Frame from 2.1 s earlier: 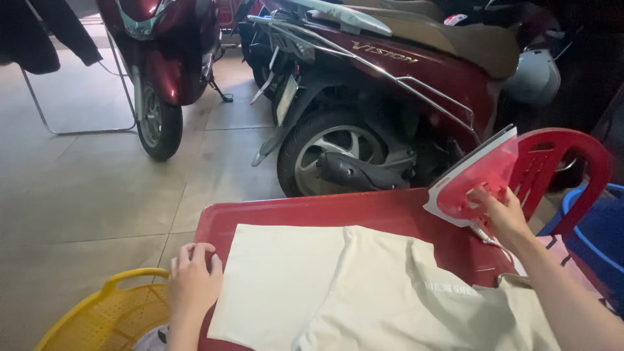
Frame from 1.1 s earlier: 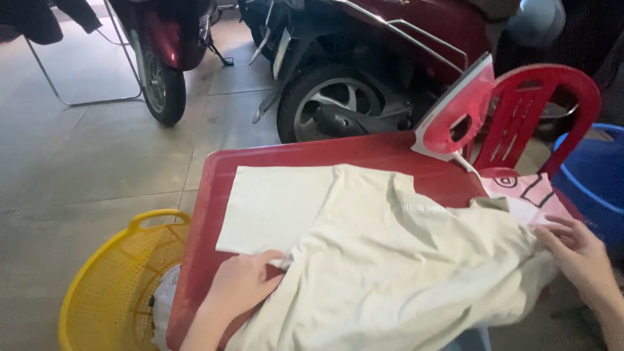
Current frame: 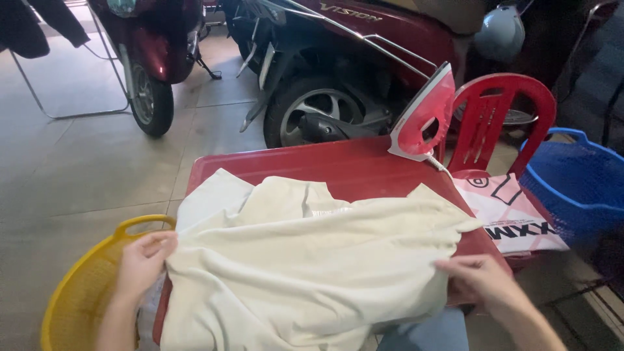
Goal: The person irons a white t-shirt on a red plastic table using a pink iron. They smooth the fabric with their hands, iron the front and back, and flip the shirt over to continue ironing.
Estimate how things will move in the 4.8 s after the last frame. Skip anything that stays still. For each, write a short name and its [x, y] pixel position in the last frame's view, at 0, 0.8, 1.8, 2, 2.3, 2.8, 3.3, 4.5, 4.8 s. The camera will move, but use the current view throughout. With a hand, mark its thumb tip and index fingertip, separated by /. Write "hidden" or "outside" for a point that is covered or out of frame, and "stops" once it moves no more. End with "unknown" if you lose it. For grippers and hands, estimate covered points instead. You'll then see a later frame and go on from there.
off-white t-shirt: [307, 261] [302, 265] [308, 266] [306, 268] [306, 269] [306, 267] [310, 268] [296, 217] [272, 179]
left hand: [177, 242]/[178, 237] [169, 247]/[165, 241] [160, 248]/[158, 241] [161, 251]/[160, 244] [171, 259]/[168, 252] [174, 261]/[173, 252] [174, 262]/[171, 256] [77, 183]/[79, 176] outside
right hand: [437, 264]/[431, 272] [432, 253]/[430, 264] [439, 230]/[432, 244] [435, 237]/[437, 246] [422, 237]/[431, 246] [415, 241]/[421, 239] [406, 247]/[423, 255] [475, 92]/[492, 89] [483, 21]/outside

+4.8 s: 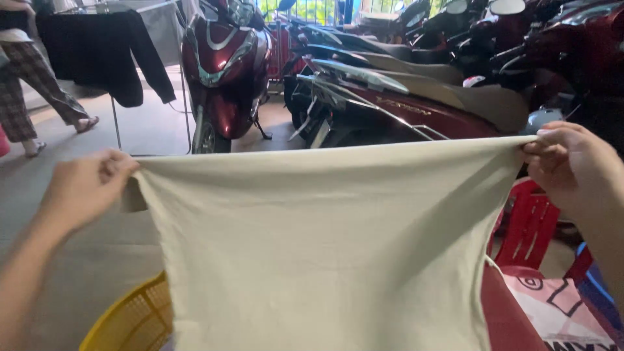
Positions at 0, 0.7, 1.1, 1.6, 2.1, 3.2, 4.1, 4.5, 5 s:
off-white t-shirt: [327, 249] [328, 121] [342, 231] [345, 280] [345, 280] [353, 284] [351, 282] [354, 292] [350, 291]
left hand: [135, 165]/[131, 169] [158, 73]/[161, 70] [186, 248]/[188, 253] [195, 327]/[192, 328] [197, 321]/[198, 324] [199, 322]/[193, 322] [197, 320]/[195, 317] [189, 339]/[197, 336] [320, 329]/[327, 305]
right hand: [539, 142]/[544, 127] [493, 61]/[491, 49] [492, 257]/[493, 246] outside/[499, 350] [462, 298]/[462, 299] [571, 350]/outside outside/[470, 348] outside [354, 333]/[350, 303]

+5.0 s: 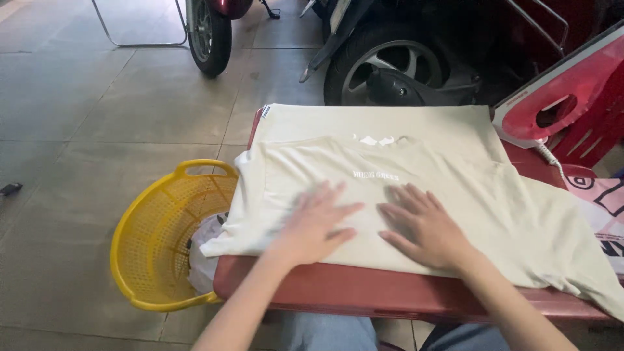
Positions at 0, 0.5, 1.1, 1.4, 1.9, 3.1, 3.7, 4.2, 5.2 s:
left hand: [351, 231]/[358, 207] [359, 257]/[365, 225] [292, 201]/[288, 179] [237, 179]/[237, 180] [212, 195]/[215, 201] [329, 197]/[338, 177] [380, 175]/[388, 156] [377, 156]/[378, 138] [374, 159]/[375, 139]
right hand: [387, 235]/[383, 204] [383, 264]/[370, 226] [429, 218]/[423, 192] [480, 199]/[488, 179] [487, 201]/[513, 173] [420, 208]/[418, 178] [447, 188]/[457, 161] [561, 182]/[569, 184] [568, 246]/[583, 223]

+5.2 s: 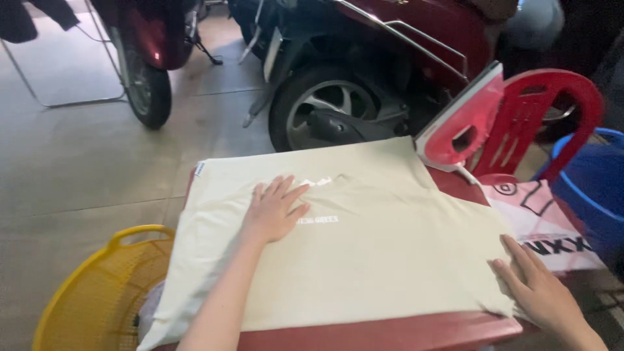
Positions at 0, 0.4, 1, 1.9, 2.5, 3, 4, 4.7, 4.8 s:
left hand: [308, 206]/[307, 185] [304, 205]/[303, 187] [302, 206]/[301, 189] [269, 223]/[269, 203] [325, 219]/[322, 193] [321, 225]/[316, 200] [283, 262]/[269, 234] [231, 303]/[208, 272] [271, 279]/[254, 243]
right hand: [492, 263]/[502, 237] [539, 276]/[542, 282] [505, 241]/[510, 229] [378, 198]/[389, 178] [332, 224]/[335, 195] [328, 225]/[329, 199] [300, 306]/[285, 260] outside outside

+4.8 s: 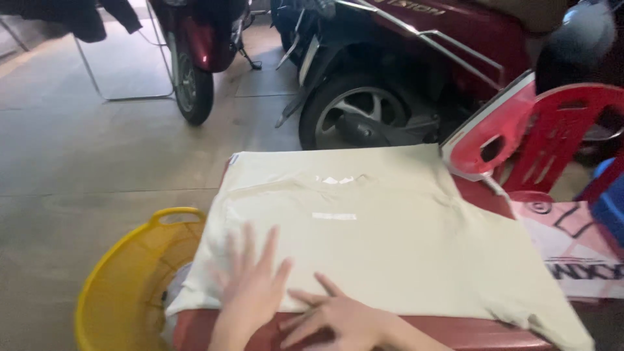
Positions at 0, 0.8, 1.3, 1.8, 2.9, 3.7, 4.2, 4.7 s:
pink and white iron: [490, 133] [487, 136] [485, 180] [429, 280] [430, 284] [422, 293] [416, 253] [348, 271]
left hand: [286, 261]/[274, 227] [322, 240]/[315, 215] [321, 240]/[315, 218] [291, 229]/[288, 208] [277, 230]/[273, 209] [278, 230]/[273, 210] outside/[411, 304] outside/[434, 327]
right hand: [309, 343]/[285, 339] [489, 146]/[499, 141] [464, 157]/[478, 172] [390, 264]/[435, 272] [388, 272]/[438, 282] [386, 297]/[433, 291] [379, 232]/[430, 248] [311, 285]/[352, 262]

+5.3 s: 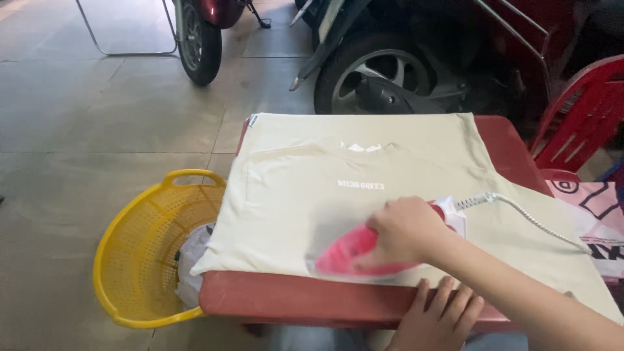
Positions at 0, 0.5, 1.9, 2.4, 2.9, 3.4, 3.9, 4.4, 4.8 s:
pink and white iron: [387, 244] [374, 240] [323, 246] [299, 255] [291, 254] [291, 263] [470, 250] [474, 272] [471, 271]
left hand: [470, 316]/[478, 299] [460, 330]/[476, 304] [201, 261]/[191, 255] [198, 257]/[192, 255] [200, 259]/[192, 257] [200, 259]/[192, 258] [196, 254]/[194, 253] [216, 255]/[207, 248] [217, 256]/[207, 247]
right hand: [350, 264]/[393, 240] [333, 254]/[381, 237] [276, 261]/[323, 239] [252, 277]/[300, 245] [242, 273]/[289, 242] [255, 301]/[291, 253] [420, 239]/[469, 245] [432, 279]/[474, 271] [433, 280]/[482, 266]

